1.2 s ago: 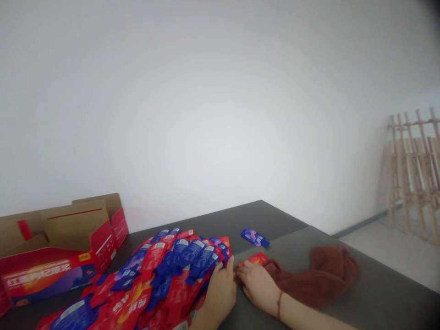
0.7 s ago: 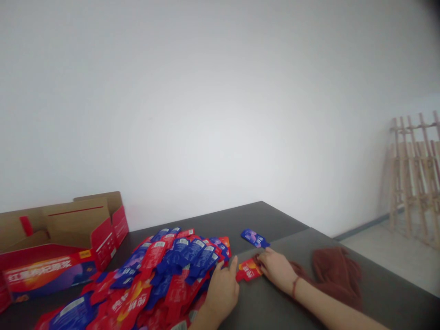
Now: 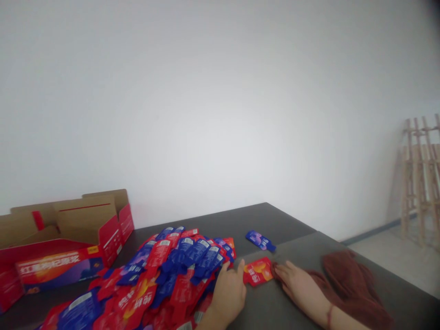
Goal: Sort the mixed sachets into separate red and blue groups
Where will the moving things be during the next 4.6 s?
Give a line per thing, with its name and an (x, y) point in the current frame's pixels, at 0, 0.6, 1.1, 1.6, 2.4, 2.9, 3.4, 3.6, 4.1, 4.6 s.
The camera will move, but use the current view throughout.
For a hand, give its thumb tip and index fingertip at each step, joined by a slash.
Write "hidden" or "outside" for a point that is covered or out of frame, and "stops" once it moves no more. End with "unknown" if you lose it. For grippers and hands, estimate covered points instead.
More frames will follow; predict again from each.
brown cloth: (345, 286) (345, 286) (338, 289) (332, 282) (345, 287) (339, 287) (344, 288) stops
red sachet: (258, 272) (257, 271) (258, 268) (251, 256) (255, 264) (255, 276) (259, 276) (257, 276) (260, 274) (260, 267)
left hand: (240, 285)/(243, 262) (240, 286)/(243, 263) (238, 285)/(243, 263) (238, 284)/(243, 262) (243, 264)/(249, 257) (238, 297)/(247, 287) (241, 297)/(247, 291) (244, 296)/(247, 292) (243, 298)/(246, 292) (256, 294)/(248, 277)
right hand: (284, 279)/(271, 272) (275, 272)/(265, 269) (263, 295)/(249, 290) (252, 274)/(244, 272) (277, 263)/(266, 256) (265, 272)/(259, 273) (275, 279)/(263, 275) (267, 267)/(260, 269) (274, 268)/(264, 264) (268, 283)/(258, 290)

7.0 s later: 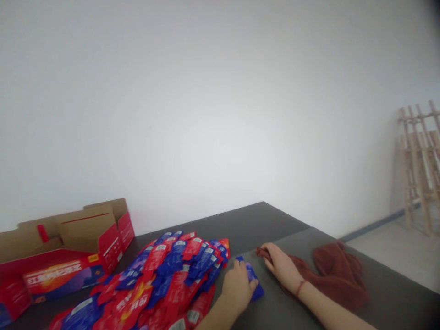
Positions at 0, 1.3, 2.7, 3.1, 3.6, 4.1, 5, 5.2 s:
brown cloth: (334, 278) (324, 280) (323, 280) (328, 278) (332, 276) (332, 274) (333, 279) (331, 282)
blue sachet: (250, 277) (249, 267) (249, 265) (246, 270) (252, 266) (252, 265) (252, 275) (247, 274)
left hand: (250, 280)/(245, 270) (232, 299)/(238, 269) (234, 295)/(238, 265) (241, 294)/(241, 266) (246, 286)/(243, 276) (232, 266)/(238, 264) (231, 279)/(235, 273) (231, 278)/(234, 274)
right hand: (267, 260)/(261, 254) (251, 282)/(241, 286) (246, 285)/(240, 293) (251, 261)/(251, 269) (266, 257)/(261, 264) (265, 252)/(252, 244) (267, 266)/(258, 268) (256, 267)/(252, 270)

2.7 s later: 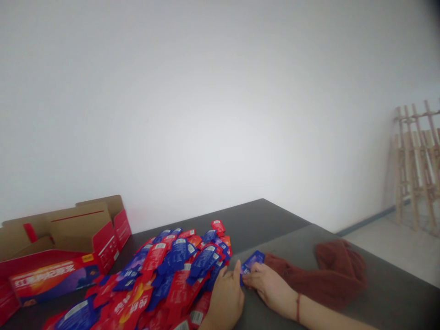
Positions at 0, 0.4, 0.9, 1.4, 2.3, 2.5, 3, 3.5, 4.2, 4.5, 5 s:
brown cloth: (328, 277) (332, 274) (336, 272) (336, 269) (336, 274) (333, 276) (331, 277) (332, 276) (330, 275) (325, 268) (324, 261)
blue sachet: (252, 262) (249, 267) (255, 264) (255, 263) (255, 272) (250, 271) (248, 276) (255, 257) (254, 259) (252, 263) (252, 265)
left hand: (237, 292)/(240, 262) (245, 291)/(243, 263) (249, 283)/(246, 273) (235, 263)/(240, 260) (234, 276)/(237, 270) (234, 275)/(236, 271) (236, 274)/(241, 272) (237, 278)/(248, 269) (240, 281)/(248, 267) (243, 276)/(249, 271) (250, 278)/(249, 273)
right hand: (250, 283)/(244, 290) (254, 258)/(253, 266) (268, 254)/(263, 261) (268, 249)/(254, 241) (270, 263)/(260, 264) (259, 264)/(254, 267) (254, 270)/(248, 272) (259, 270)/(252, 275) (266, 272)/(255, 264) (258, 256)/(247, 254) (258, 257)/(250, 258)

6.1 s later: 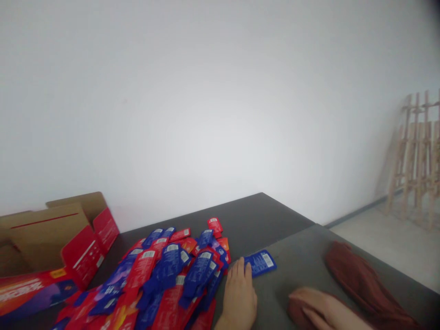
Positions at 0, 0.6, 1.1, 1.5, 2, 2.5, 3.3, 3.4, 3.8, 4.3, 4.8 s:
brown cloth: (354, 289) (362, 281) (342, 262) stops
red sachet: (215, 226) (215, 226) (215, 226) (214, 226) (229, 235) (238, 243) (259, 262) (256, 259) (250, 254) (251, 258) (256, 261)
blue sachet: (259, 263) (256, 272) (248, 271) (236, 276) (221, 281) (221, 284) (223, 288) stops
left hand: (251, 288)/(250, 265) (235, 286)/(242, 283) (274, 281)/(274, 265) (252, 296)/(242, 277) (245, 291)/(240, 270) (244, 289)/(240, 273) (274, 302)/(265, 273) (278, 301)/(267, 272) (280, 291)/(267, 264) (283, 304)/(264, 270) (266, 286)/(262, 273)
right hand: (302, 310)/(287, 297) (307, 286)/(299, 271) (231, 231)/(224, 228) (215, 229)/(208, 228) (233, 235)/(232, 233) unknown

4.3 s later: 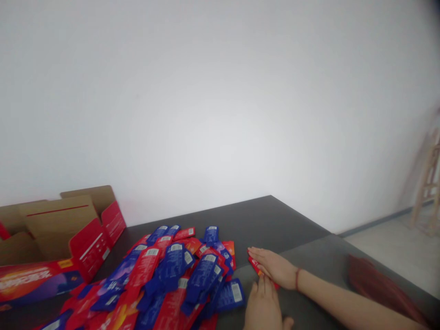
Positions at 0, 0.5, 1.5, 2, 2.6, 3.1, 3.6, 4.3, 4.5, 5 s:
red sachet: (258, 266) (264, 271) (257, 265) (258, 266) (261, 268) (248, 229) (251, 231) stops
red sachet: (229, 249) (229, 249) (229, 249) (229, 249) (229, 249) (229, 249) (229, 249) (264, 267) (267, 272) (264, 273)
left hand: (294, 323)/(273, 281) (275, 300)/(270, 283) (268, 297)/(264, 269) (270, 288)/(259, 259) (272, 294)/(260, 263) (273, 297)/(261, 267) (273, 299)/(264, 269) (263, 282)/(260, 262) (272, 298)/(258, 266) (270, 308)/(256, 270)
right hand: (258, 267)/(247, 255) (270, 285)/(260, 259) (261, 262)/(250, 251) (258, 269)/(252, 251) (265, 283)/(256, 259) (247, 238)/(245, 225) (244, 252)/(229, 239) (275, 269)/(270, 267) (279, 288)/(269, 269) (270, 293)/(263, 263)

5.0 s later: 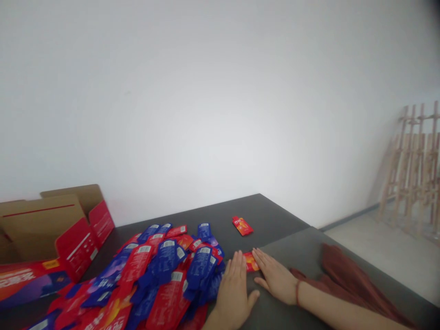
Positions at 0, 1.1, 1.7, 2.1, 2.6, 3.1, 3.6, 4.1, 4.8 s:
red sachet: (251, 262) (248, 221) (246, 223) (251, 224) stops
red sachet: (197, 246) (197, 246) (197, 246) (197, 246) (201, 245) (227, 258) (259, 275) stops
left hand: (256, 293)/(244, 261) (259, 289)/(244, 263) (260, 289)/(245, 263) (257, 289)/(245, 267) (259, 287)/(244, 262) (245, 276)/(239, 258) (248, 293)/(251, 268) (260, 297)/(248, 268) (259, 292)/(261, 277)
right hand: (257, 281)/(251, 255) (250, 223)/(250, 225) (244, 235)/(243, 223) (217, 261)/(205, 256) (202, 253)/(206, 255) unknown

